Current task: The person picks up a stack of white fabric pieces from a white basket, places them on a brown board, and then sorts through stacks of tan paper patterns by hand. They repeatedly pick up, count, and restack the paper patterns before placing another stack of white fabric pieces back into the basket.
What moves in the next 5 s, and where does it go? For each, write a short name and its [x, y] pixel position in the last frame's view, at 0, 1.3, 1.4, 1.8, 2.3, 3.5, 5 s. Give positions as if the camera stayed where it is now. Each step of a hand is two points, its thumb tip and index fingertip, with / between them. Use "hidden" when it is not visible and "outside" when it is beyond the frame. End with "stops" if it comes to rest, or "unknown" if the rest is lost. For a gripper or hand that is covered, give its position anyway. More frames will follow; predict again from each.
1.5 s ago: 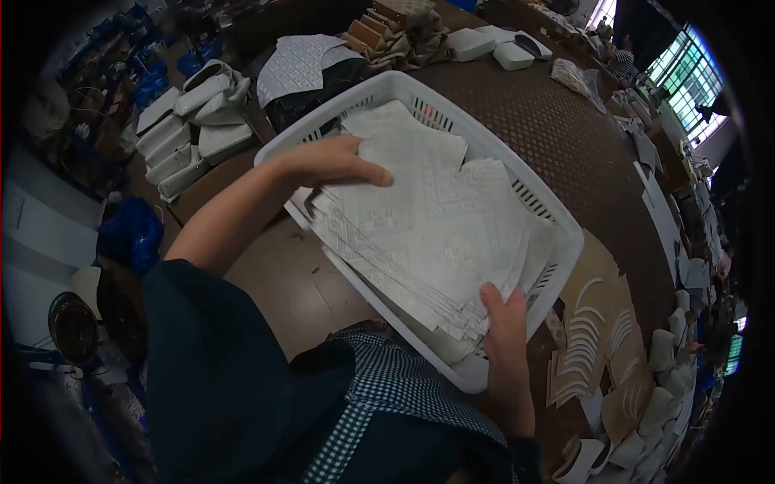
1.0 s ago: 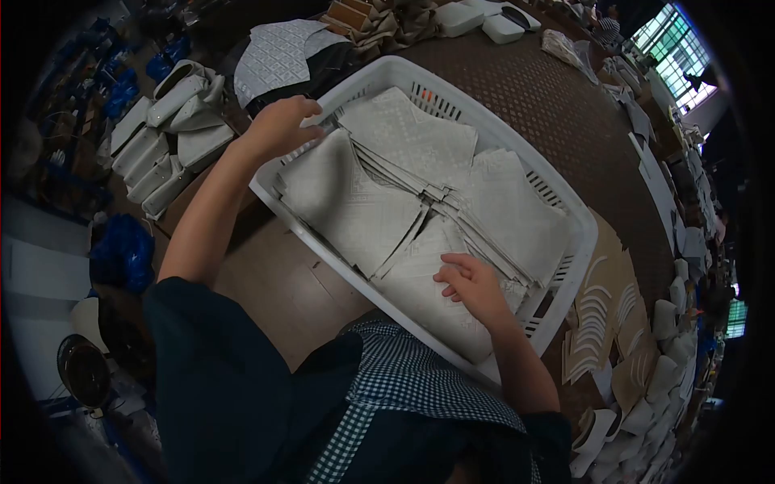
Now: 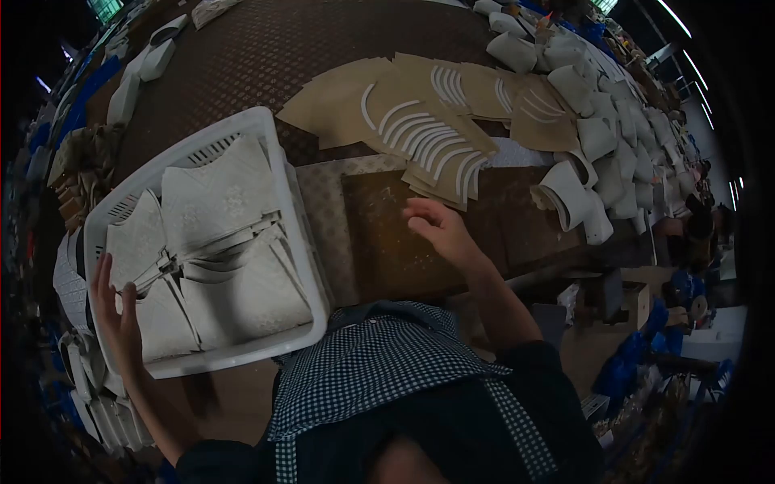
stack of tan-backed white pieces: [442, 157] [442, 157] [442, 157] [442, 157] [442, 157] [392, 147] [420, 156]
tan piece with curved white strip: [329, 103] [343, 91] [345, 89] [337, 92] [361, 91] [314, 122] [306, 88]
left hand: [127, 283]/[106, 255] [375, 111]/[356, 94] [386, 114]/[370, 95] [365, 102]/[355, 97] [378, 98]/[373, 98] [316, 117]/[303, 114] [402, 125]/[388, 103]
right hand: [413, 223]/[410, 203] [471, 208]/[476, 189] [470, 208]/[477, 189] [471, 207]/[476, 189] [471, 209]/[476, 189] [385, 106]/[382, 90] [400, 110]/[397, 100]

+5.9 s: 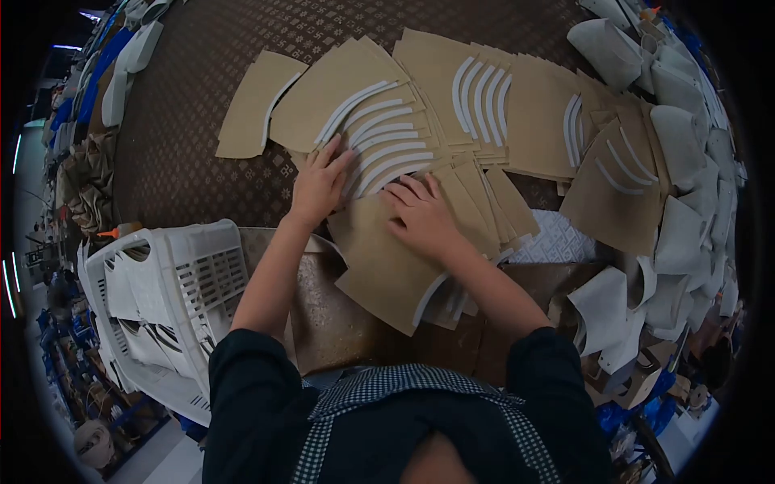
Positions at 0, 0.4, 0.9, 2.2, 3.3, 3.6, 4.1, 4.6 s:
stack of tan-backed white pieces: [406, 254] [433, 274] [450, 268] [459, 279] [419, 375] [406, 323] [413, 318] [377, 364]
left hand: [344, 174]/[352, 152] [372, 253]/[369, 231] [417, 260]/[408, 246] [436, 284]/[428, 245] [389, 366]/[396, 347] [390, 356]/[385, 331] [392, 347]/[392, 324] [385, 409]/[384, 397]
right hand: [394, 222]/[387, 194] [413, 246]/[403, 219] [450, 259]/[457, 233] [476, 312]/[482, 296] [439, 375]/[438, 355] [426, 359]/[433, 335] [436, 340]/[438, 321] [388, 418]/[377, 391]

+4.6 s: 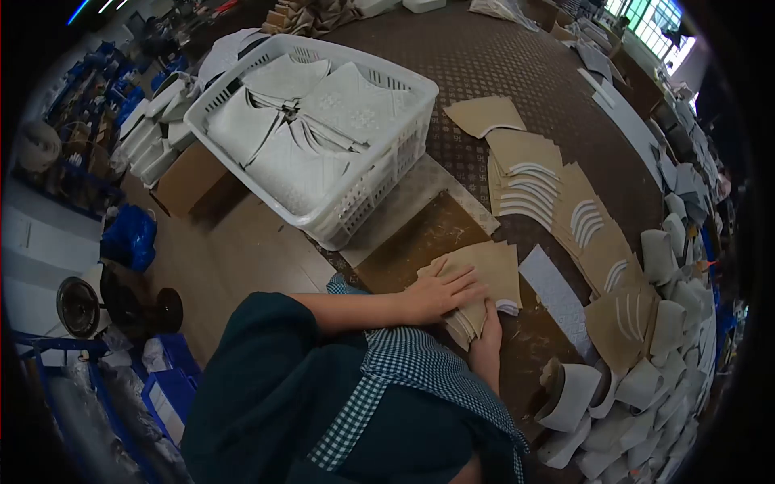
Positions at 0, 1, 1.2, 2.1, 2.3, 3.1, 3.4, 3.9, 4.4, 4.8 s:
stack of tan-backed white pieces: [475, 284] [386, 174] [337, 143] [251, 135] [243, 124] stops
tan piece with curved white strip: [484, 116] [484, 116] [484, 116] [484, 116] [484, 116] [484, 116] [484, 116] [488, 114] [471, 113] [516, 147]
left hand: [445, 327]/[488, 294] [278, 126]/[289, 99] [248, 108]/[258, 97] [230, 105]/[229, 91] [243, 100]/[244, 79] [265, 139]/[283, 117] [318, 97]/[337, 70] [496, 136]/[491, 121] [472, 122]/[470, 117] [511, 158]/[517, 149]
right hand: [472, 317]/[476, 293] [423, 227]/[460, 213] [384, 192]/[422, 176] [254, 137]/[264, 133] [260, 153]/[268, 146] [293, 172]/[297, 163] [439, 221]/[440, 214] [511, 265]/[508, 261] [509, 258]/[506, 255] [529, 237]/[527, 234]

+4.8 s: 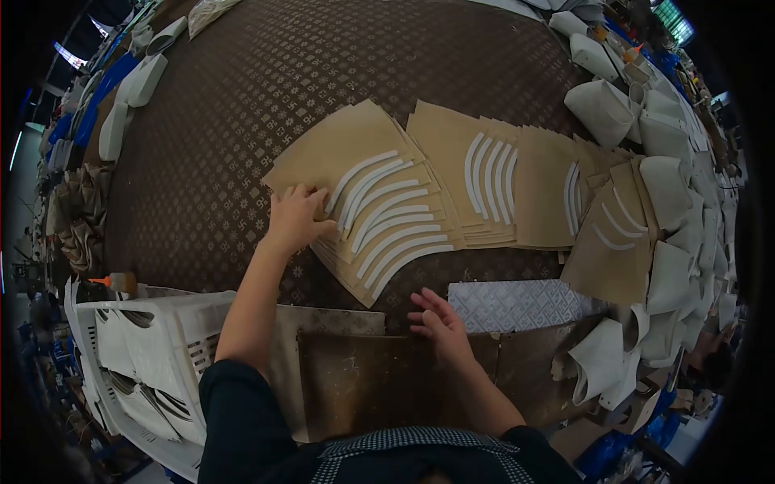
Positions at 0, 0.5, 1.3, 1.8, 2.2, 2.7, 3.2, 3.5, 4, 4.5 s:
stack of tan-backed white pieces: [375, 212] [380, 207] [432, 282] [451, 420] [413, 459] [415, 452] outside outside hidden hidden
left hand: [325, 216]/[324, 190] [344, 154]/[334, 132] [412, 271]/[401, 234] [442, 433]/[450, 381] [406, 420]/[416, 392] [389, 425]/[386, 409] [394, 468]/[395, 451] [400, 439]/[398, 418] outside outside/[138, 482]
right hand: [427, 311]/[425, 292] [418, 255]/[407, 246] [429, 283]/[429, 273] [455, 387]/[443, 371] [417, 431]/[407, 416] [434, 401]/[442, 371] [450, 466]/[460, 435] [430, 457]/[441, 430] outside outside

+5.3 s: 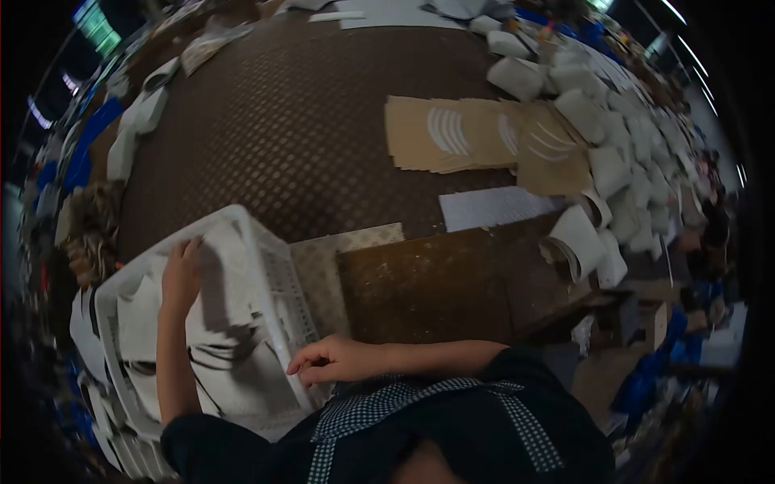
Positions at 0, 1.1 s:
stack of tan-backed white pieces: [218, 284] [689, 196]
left hand: [194, 267]/[199, 240] [485, 242]/[491, 218]
right hand: [304, 374]/[291, 370] [672, 225]/[677, 211]

